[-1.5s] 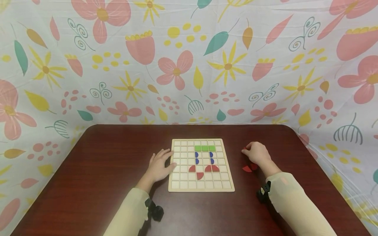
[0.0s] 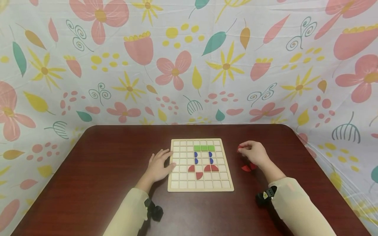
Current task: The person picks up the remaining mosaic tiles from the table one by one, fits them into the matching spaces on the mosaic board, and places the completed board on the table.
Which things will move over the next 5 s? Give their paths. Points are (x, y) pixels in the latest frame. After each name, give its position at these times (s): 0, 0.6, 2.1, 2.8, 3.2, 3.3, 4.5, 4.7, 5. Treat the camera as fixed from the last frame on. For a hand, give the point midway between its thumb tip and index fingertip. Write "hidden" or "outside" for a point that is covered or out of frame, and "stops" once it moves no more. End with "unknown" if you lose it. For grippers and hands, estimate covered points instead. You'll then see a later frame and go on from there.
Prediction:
red quarter-circle tile: (240, 149) (235, 153) (223, 155) (218, 156) (215, 156) (214, 156) (210, 157) (209, 158) (207, 159)
right hand: (245, 148) (242, 150) (229, 153) (223, 154) (221, 155) (220, 156) (215, 157) (214, 158) (212, 159)

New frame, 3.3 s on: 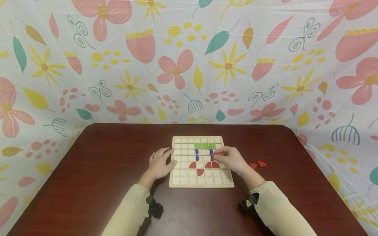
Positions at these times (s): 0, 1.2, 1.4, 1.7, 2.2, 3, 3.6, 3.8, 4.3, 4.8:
red quarter-circle tile: (215, 156) (211, 157) (210, 158) (207, 159) (205, 159) (200, 162) stops
right hand: (220, 156) (216, 157) (214, 158) (212, 158) (210, 159) (206, 161) (205, 162) (205, 162) (205, 162) (209, 162)

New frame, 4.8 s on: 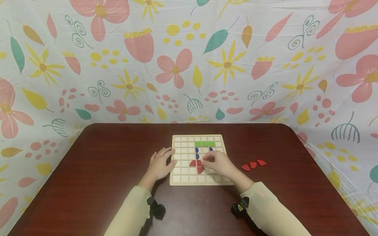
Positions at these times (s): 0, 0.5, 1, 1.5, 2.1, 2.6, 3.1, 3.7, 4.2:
red quarter-circle tile: (246, 168) (246, 168) (246, 168) (246, 168) (246, 168) (245, 167) (246, 167) (246, 166) (241, 161)
right hand: (208, 161) (214, 162) (226, 159) (238, 162) (247, 167) (249, 168) (251, 168) (251, 167) (246, 162)

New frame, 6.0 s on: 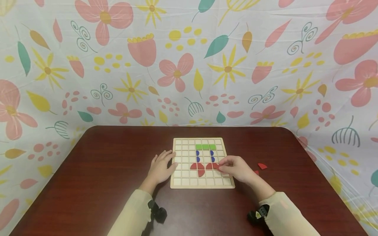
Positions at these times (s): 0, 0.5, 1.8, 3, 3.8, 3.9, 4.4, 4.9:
red quarter-circle tile: (218, 167) (212, 168) (201, 169) (193, 171) (192, 172) stops
right hand: (225, 167) (218, 168) (207, 169) (200, 171) (198, 172) (198, 172) (199, 173) (208, 171)

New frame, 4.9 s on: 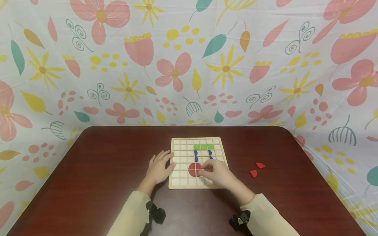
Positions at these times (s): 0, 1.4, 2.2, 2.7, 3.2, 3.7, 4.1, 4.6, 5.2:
red quarter-circle tile: (260, 166) (260, 166) (260, 166) (260, 166) (260, 166) (260, 166) (261, 165) (259, 161) (248, 160)
right hand: (206, 171) (238, 158) (262, 157) (265, 163) (266, 167) (266, 166) (267, 167) (262, 161) (255, 156)

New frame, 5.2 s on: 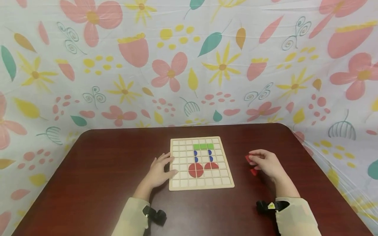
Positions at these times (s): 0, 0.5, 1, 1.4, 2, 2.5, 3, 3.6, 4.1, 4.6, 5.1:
red quarter-circle tile: (248, 159) (237, 160) (228, 162) (221, 165) (217, 168) (214, 169) (213, 171) (210, 172) (208, 173) stops
right hand: (255, 155) (244, 155) (234, 158) (228, 161) (225, 164) (223, 167) (221, 169) (218, 171) (217, 173) stops

